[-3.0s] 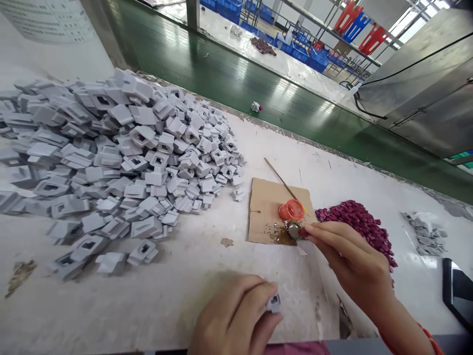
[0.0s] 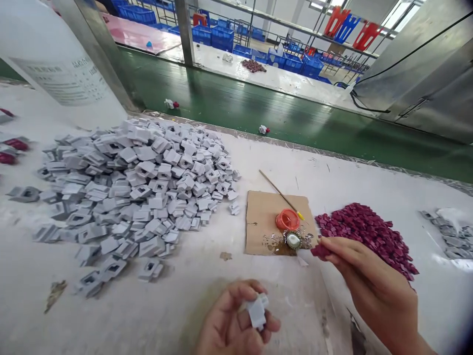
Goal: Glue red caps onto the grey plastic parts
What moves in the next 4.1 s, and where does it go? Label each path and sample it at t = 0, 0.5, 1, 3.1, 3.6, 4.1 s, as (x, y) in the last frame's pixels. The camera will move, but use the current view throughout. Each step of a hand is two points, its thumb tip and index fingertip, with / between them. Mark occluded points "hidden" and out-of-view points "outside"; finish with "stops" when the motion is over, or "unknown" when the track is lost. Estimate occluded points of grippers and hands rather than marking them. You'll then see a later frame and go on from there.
red cap: (320, 251) (307, 240) (302, 243) (280, 133) stops
grey plastic part: hidden hidden hidden hidden (127, 291) (268, 302)
right hand: (332, 257)/(321, 246) (314, 246)/(302, 237) (307, 248)/(294, 240) unknown

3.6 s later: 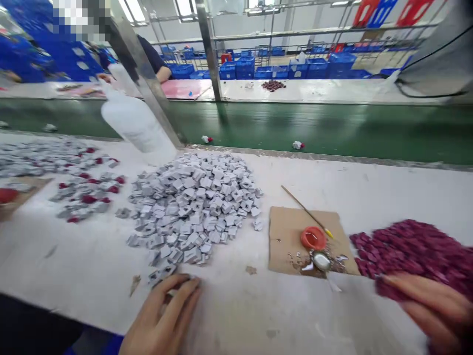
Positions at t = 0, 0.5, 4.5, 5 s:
grey plastic part: (174, 290) (294, 327) (264, 151) (264, 151)
red cap: hidden (321, 263) (268, 152) (268, 152)
red cap: hidden hidden (323, 261) (342, 278)
left hand: (178, 302)/(198, 287) (289, 340)/outside unknown

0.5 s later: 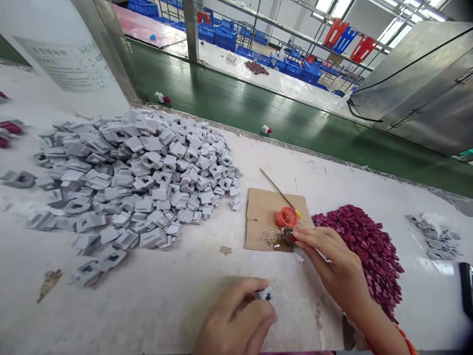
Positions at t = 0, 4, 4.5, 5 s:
grey plastic part: (265, 296) (253, 125) stops
red cap: (293, 238) (257, 127) stops
red cap: hidden (296, 235) (312, 248) (283, 300)
right hand: (303, 243)/(294, 237) (305, 243)/(297, 236) (322, 256)/(317, 247) (293, 311)/(285, 301)

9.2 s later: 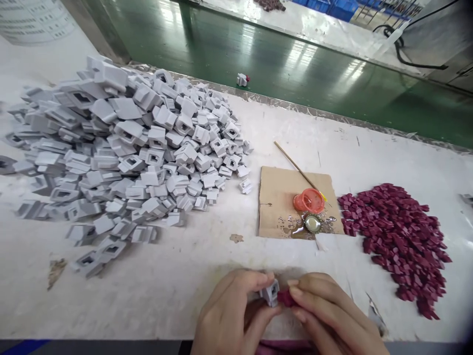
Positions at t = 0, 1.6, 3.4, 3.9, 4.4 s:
grey plastic part: (270, 292) (117, 17) stops
red cap: (286, 297) (124, 14) stops
red cap: hidden hidden (319, 224) (323, 223) (287, 296)
left hand: (270, 300)/(270, 283) (347, 85)/(349, 45) unknown

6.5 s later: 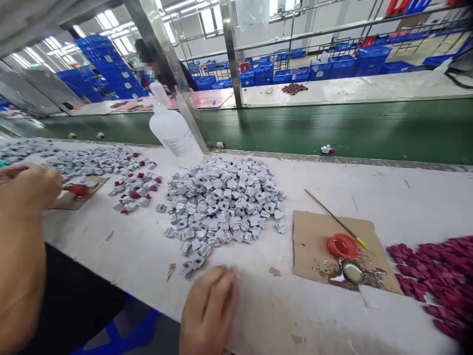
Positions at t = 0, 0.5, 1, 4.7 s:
grey plastic part: hidden hidden (330, 333) (298, 154)
red cap: hidden (379, 282) (352, 267) hidden

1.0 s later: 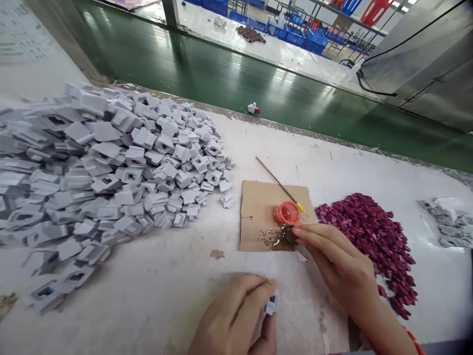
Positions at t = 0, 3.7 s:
grey plastic part: (272, 302) (255, 104)
right hand: (308, 240)/(294, 235) (314, 242)/(304, 236)

